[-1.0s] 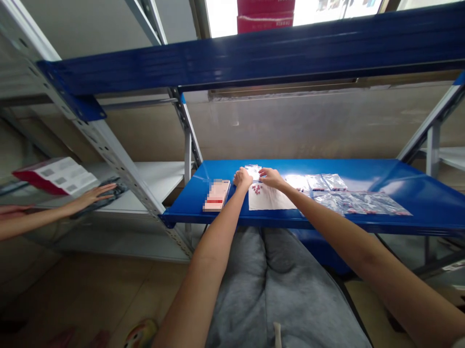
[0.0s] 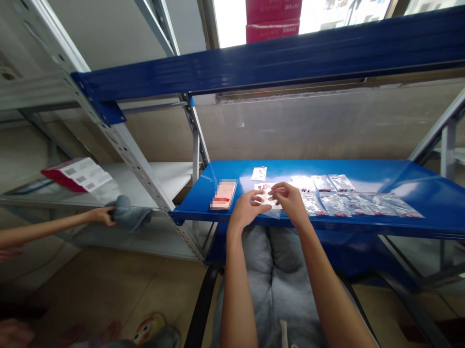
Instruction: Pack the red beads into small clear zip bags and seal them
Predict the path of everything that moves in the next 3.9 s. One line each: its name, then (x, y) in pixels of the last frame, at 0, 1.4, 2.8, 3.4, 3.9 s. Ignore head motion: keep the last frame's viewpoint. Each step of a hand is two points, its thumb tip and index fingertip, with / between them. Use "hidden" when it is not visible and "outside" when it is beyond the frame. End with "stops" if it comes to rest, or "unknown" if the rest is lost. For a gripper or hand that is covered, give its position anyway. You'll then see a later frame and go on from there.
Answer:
small clear zip bag: (267, 197) (249, 197) stops
left hand: (271, 208)/(266, 193) (258, 198)/(251, 185) (262, 201)/(253, 185) stops

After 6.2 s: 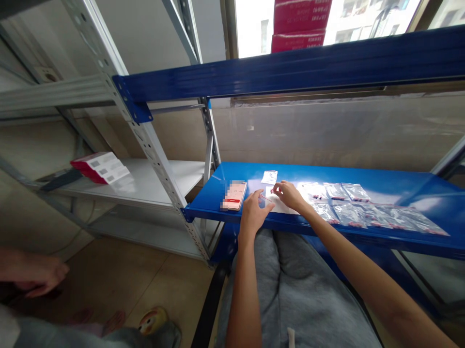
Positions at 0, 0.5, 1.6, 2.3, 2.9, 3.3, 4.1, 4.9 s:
small clear zip bag: (262, 200) (263, 200) (262, 200) (277, 209) (282, 208) (286, 206) (282, 205) (286, 207)
left hand: (273, 204)/(265, 190) (275, 204)/(267, 189) (274, 204)/(265, 189) (286, 211)/(282, 191) (278, 198)/(277, 193) (278, 197)/(274, 192) (276, 195)/(273, 189) (283, 198)/(277, 190)
right hand: (275, 190)/(274, 192) (274, 185)/(273, 190) (272, 189)/(270, 191) (284, 206)/(285, 212) (287, 201)/(286, 202) (289, 194)/(288, 201) (283, 196)/(282, 199) (282, 199)/(283, 203)

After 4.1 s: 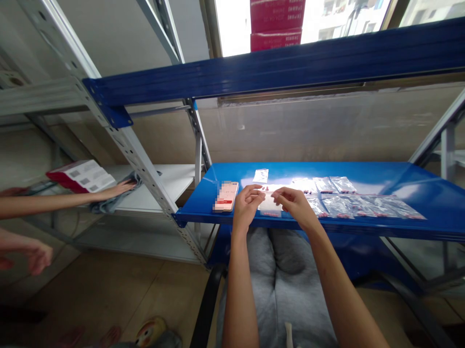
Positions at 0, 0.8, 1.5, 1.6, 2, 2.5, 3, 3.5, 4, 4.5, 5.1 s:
small clear zip bag: (270, 204) (274, 206) (275, 202) (275, 203) (280, 196) (335, 174) (371, 173) (361, 181) stops
small clear zip bag: (261, 176) (261, 176) (261, 176) (261, 176) (261, 176) (261, 176) (261, 176) (261, 176) (262, 175) (264, 168) (272, 205)
small red beads: (270, 215) hidden hidden hidden (276, 208) (326, 187) (365, 186) hidden hidden hidden hidden
left hand: (265, 194)/(263, 188) (272, 196)/(267, 189) (270, 192)/(265, 184) (271, 193)/(266, 185) (272, 191)/(269, 192) (323, 186)/(319, 183) (357, 181)/(355, 175) (321, 173)/(324, 168) (258, 178)/(258, 174) (259, 172)/(261, 166) (265, 207)/(269, 198)
right hand: (272, 194)/(272, 197) (271, 197)/(273, 201) (274, 192)/(271, 195) (275, 191)/(272, 194) (280, 194)/(279, 182) (329, 180)/(331, 180) (370, 177)/(370, 177) (364, 177)/(365, 172) (273, 178)/(265, 176) (268, 172)/(263, 168) (276, 195)/(279, 195)

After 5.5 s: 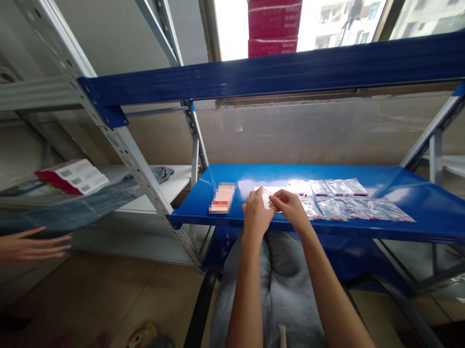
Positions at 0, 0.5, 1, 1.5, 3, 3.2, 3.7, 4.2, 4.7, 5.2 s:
small clear zip bag: (267, 201) (267, 201) (260, 202) (247, 201) (250, 202) stops
left hand: (274, 203)/(265, 188) (275, 201)/(268, 191) (269, 202)/(260, 191) (255, 203)/(247, 192) (260, 205)/(253, 192) stops
right hand: (269, 197)/(273, 202) (271, 195)/(271, 202) (265, 198)/(264, 202) (269, 187)/(266, 189) (260, 192)/(259, 194) (260, 194)/(256, 197) (265, 192)/(261, 192) (265, 191)/(261, 192) (253, 192)/(255, 197) (260, 189)/(257, 188)

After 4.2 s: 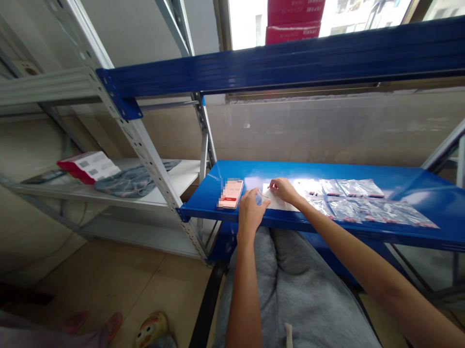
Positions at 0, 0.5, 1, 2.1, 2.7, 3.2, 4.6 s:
right hand: (274, 188)/(270, 189) (262, 188)/(264, 193) (268, 186)/(265, 185) (264, 184)/(264, 186) (272, 183)/(270, 185) (268, 182)/(267, 184) (272, 184)/(271, 186)

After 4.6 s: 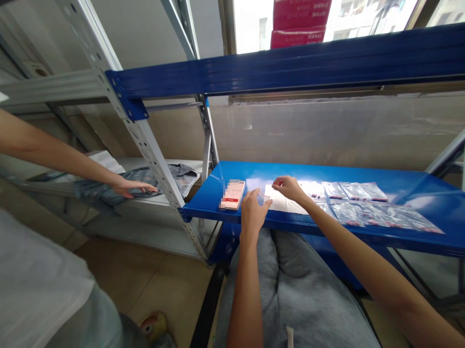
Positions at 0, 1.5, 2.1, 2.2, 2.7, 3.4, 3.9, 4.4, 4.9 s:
small clear zip bag: (261, 198) (263, 199) (275, 201) (276, 201) (275, 202) (280, 204) (281, 207) (283, 209) (299, 205)
left hand: (270, 200)/(262, 189) (270, 198)/(265, 189) (273, 194)/(273, 188) (272, 192)/(273, 191) (270, 189)/(271, 192) (275, 189)/(277, 192) (280, 193)/(280, 196) (283, 193)/(283, 195) (294, 186)/(296, 187)
right hand: (274, 185)/(273, 187) (265, 193)/(264, 200) (281, 193)/(281, 192) (282, 191)/(282, 187) (283, 192)/(283, 196) (285, 191)/(283, 199) (283, 194)/(281, 200) (285, 194)/(282, 201) (300, 199)/(295, 192)

